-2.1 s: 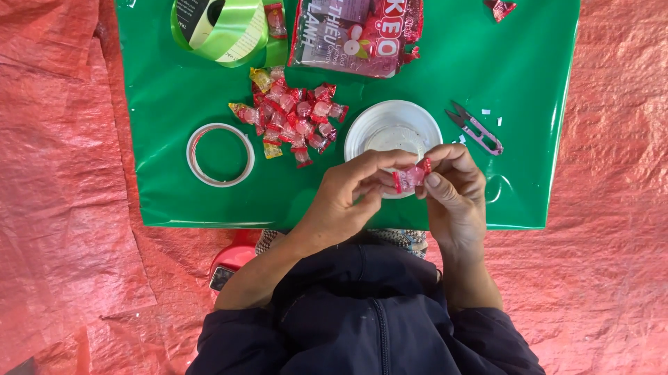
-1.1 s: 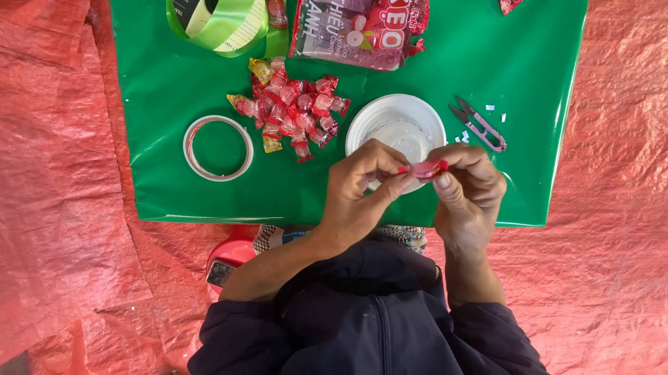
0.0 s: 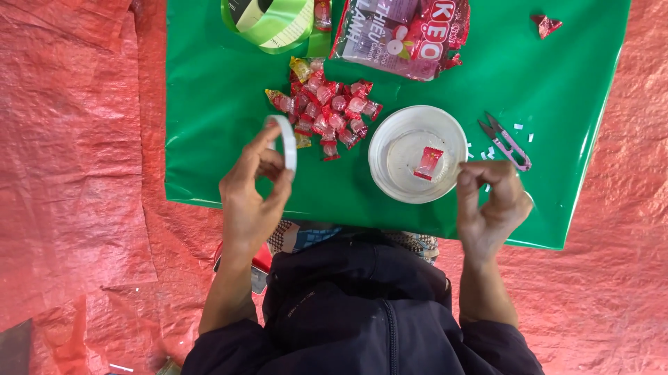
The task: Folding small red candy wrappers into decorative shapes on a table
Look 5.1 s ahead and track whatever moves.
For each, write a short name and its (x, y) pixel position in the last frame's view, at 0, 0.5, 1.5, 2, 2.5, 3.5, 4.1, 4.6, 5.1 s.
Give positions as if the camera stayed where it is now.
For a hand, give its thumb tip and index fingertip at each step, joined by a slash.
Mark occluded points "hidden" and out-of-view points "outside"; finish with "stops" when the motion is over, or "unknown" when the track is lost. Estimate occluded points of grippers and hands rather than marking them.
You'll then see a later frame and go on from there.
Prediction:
white tape roll: (280, 148) (363, 187) (364, 190) (362, 193) (367, 189) (356, 197) (375, 202) stops
pink thread snips: (506, 143) (506, 143) (506, 143) (506, 143) (506, 143) (503, 141) (498, 172) (432, 184) (424, 184)
left hand: (289, 171)/(277, 127) (361, 217)/(361, 167) (353, 182)/(359, 170) (352, 178)/(354, 181) (352, 184)/(358, 180) (361, 194)/(358, 171) (381, 202)/(382, 166) (390, 203)/(393, 169) (393, 205)/(401, 172)
right hand: (466, 165)/(463, 167) (354, 226)/(366, 207) (359, 221)/(366, 218) (357, 224)/(366, 222) (362, 220)/(372, 220) (488, 153)/(519, 132) (485, 172)/(482, 153) (424, 187)/(420, 167) (414, 185)/(412, 173)

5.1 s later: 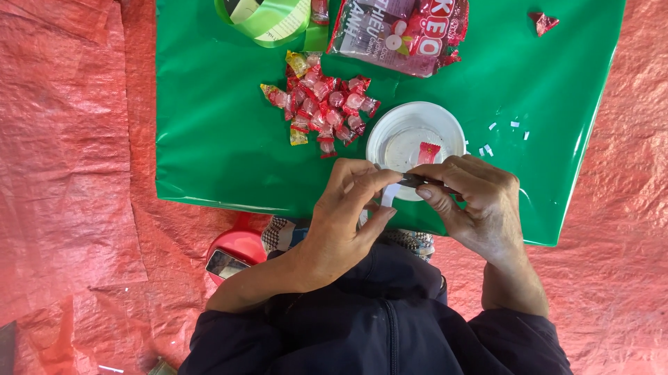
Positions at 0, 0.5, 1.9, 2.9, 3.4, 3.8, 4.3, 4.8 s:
red wrapped candy: (427, 154) (427, 154) (427, 154) (427, 154) (427, 154) (427, 154) (427, 154) (428, 169)
white tape roll: (380, 200) (380, 201) (259, 138) (266, 147) stops
pink thread snips: (424, 182) (423, 183) (519, 138) (532, 146) stops
small white tape piece: hidden hidden (249, 105) (429, 197) (430, 197) (430, 197) (454, 191) (455, 187)
left hand: (392, 203)/(401, 170) (391, 203)/(400, 172) (283, 142)/(247, 109) (406, 220)/(419, 192) (415, 218)/(427, 193) (416, 197)/(429, 186) (432, 163)/(426, 136) (434, 175)/(432, 162)
right hand: (414, 183)/(411, 171) (414, 183)/(411, 174) (506, 138)/(524, 124) (435, 198)/(439, 195) (443, 191)/(431, 205) (437, 196)/(431, 205) (463, 190)/(462, 194) (457, 184)/(457, 188)

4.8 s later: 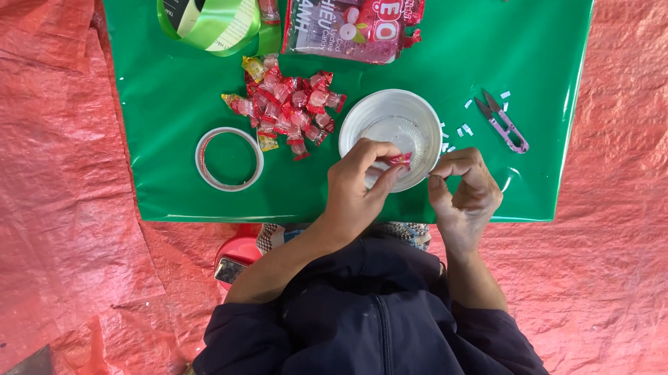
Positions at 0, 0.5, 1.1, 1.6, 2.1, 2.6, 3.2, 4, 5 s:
red wrapped candy: (398, 160) (403, 169) (402, 173) (400, 175) (400, 175) (398, 177) (391, 179) stops
small white tape piece: (430, 175) (407, 177) (406, 176) (404, 178) hidden hidden hidden hidden hidden
left hand: (406, 166)/(401, 152) (402, 175)/(407, 154) (404, 178)/(408, 159) (395, 175)/(403, 163) (403, 178)/(405, 164) (399, 175)/(400, 168) (392, 176)/(391, 167) (395, 178)/(395, 172) (393, 167)/(393, 172)
right hand: (430, 172)/(433, 175) (412, 172)/(417, 176) (412, 170)/(416, 175) (409, 173)/(414, 178) (410, 173)/(414, 176) (408, 178)/(408, 178) (390, 197)/(409, 169) (385, 189)/(399, 186) (384, 192)/(398, 187)

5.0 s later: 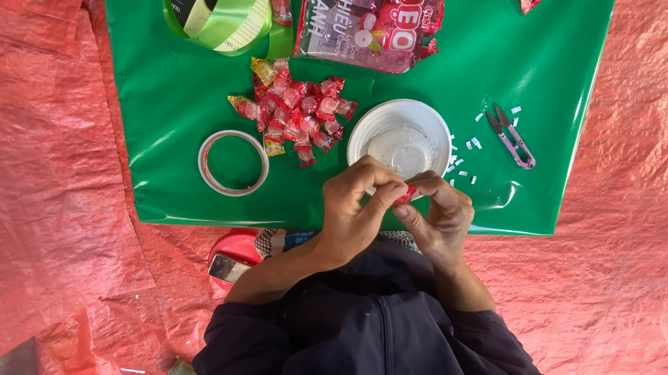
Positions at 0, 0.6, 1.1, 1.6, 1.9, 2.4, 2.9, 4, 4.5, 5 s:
red wrapped candy: (405, 194) (409, 200) (411, 195) (418, 199) (418, 197) (418, 197) (416, 201) (416, 190) (415, 205) (406, 202)
small white tape piece: hidden (410, 197) (416, 193) (418, 200) (418, 201) (418, 201) (418, 202) hidden (427, 198) hidden
left hand: (406, 183)/(405, 187) (405, 188)/(409, 191) (404, 190)/(407, 189) (410, 197)/(419, 199) (413, 201)/(422, 201) (414, 200)/(423, 201) (414, 204)/(420, 203) (413, 201)/(425, 203) (403, 201)/(407, 201) (396, 197)/(395, 192)
right hand: (393, 205)/(406, 200) (403, 207)/(408, 202) (435, 202)/(446, 200) (413, 201)/(429, 195) (414, 197)/(427, 194) (412, 198)/(424, 193) (417, 196)/(423, 192) (419, 192)/(425, 204) (428, 197)/(433, 204) (483, 157)/(479, 167)

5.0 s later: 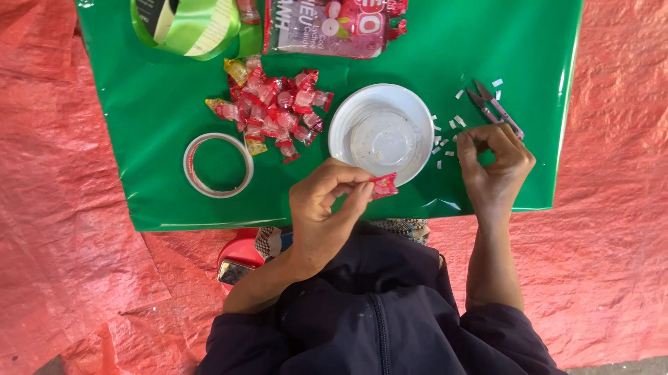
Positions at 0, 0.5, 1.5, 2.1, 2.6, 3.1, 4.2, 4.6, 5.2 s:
red wrapped candy: (382, 185) (385, 189) (393, 190) (391, 194) (391, 193) (394, 195) (395, 207) (394, 208) (390, 203)
left hand: (372, 182)/(370, 176) (373, 184)/(374, 178) (387, 188)/(386, 182) (379, 188)/(383, 186) (387, 190)/(389, 184) (389, 191)/(391, 186) (389, 196)/(393, 197) (389, 197)/(397, 196) (384, 192)/(387, 192)
right hand: (466, 135)/(463, 145) (461, 127)/(474, 143) (389, 195)/(405, 181) (388, 196)/(397, 191) (389, 197)/(399, 191) (393, 198)/(405, 188) (397, 199)/(401, 207) (396, 197)/(394, 214) (395, 203)/(407, 189)

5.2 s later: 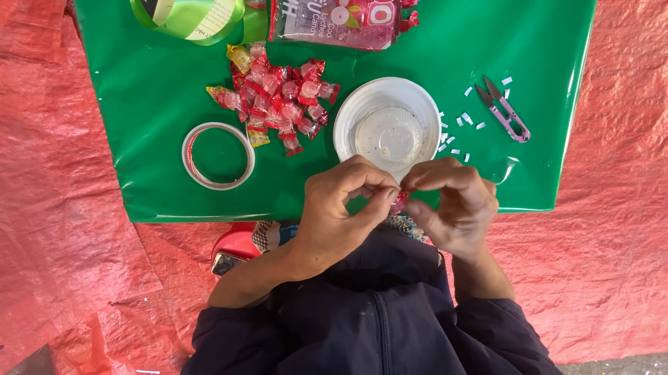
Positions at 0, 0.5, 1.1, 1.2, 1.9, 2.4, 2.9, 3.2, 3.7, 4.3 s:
red wrapped candy: (399, 201) (404, 200) (405, 199) (406, 199) (406, 192) (402, 186) (403, 194) (401, 197) stops
left hand: (394, 190)/(397, 189) (403, 190)/(404, 191) (403, 190)/(402, 191) (403, 192)/(403, 192) (400, 182)/(399, 188) (415, 190)/(411, 161) (403, 195)/(401, 178) (402, 196)/(401, 184) (406, 201)/(406, 191) (402, 203)/(403, 191)
right hand: (403, 200)/(416, 187) (409, 195)/(413, 189) (407, 194)/(410, 190) (409, 192)/(409, 189) (414, 184)/(418, 183) (415, 186)/(425, 176) (414, 186)/(413, 183) (408, 196)/(413, 188) (409, 197)/(413, 191) (408, 197)/(412, 195)

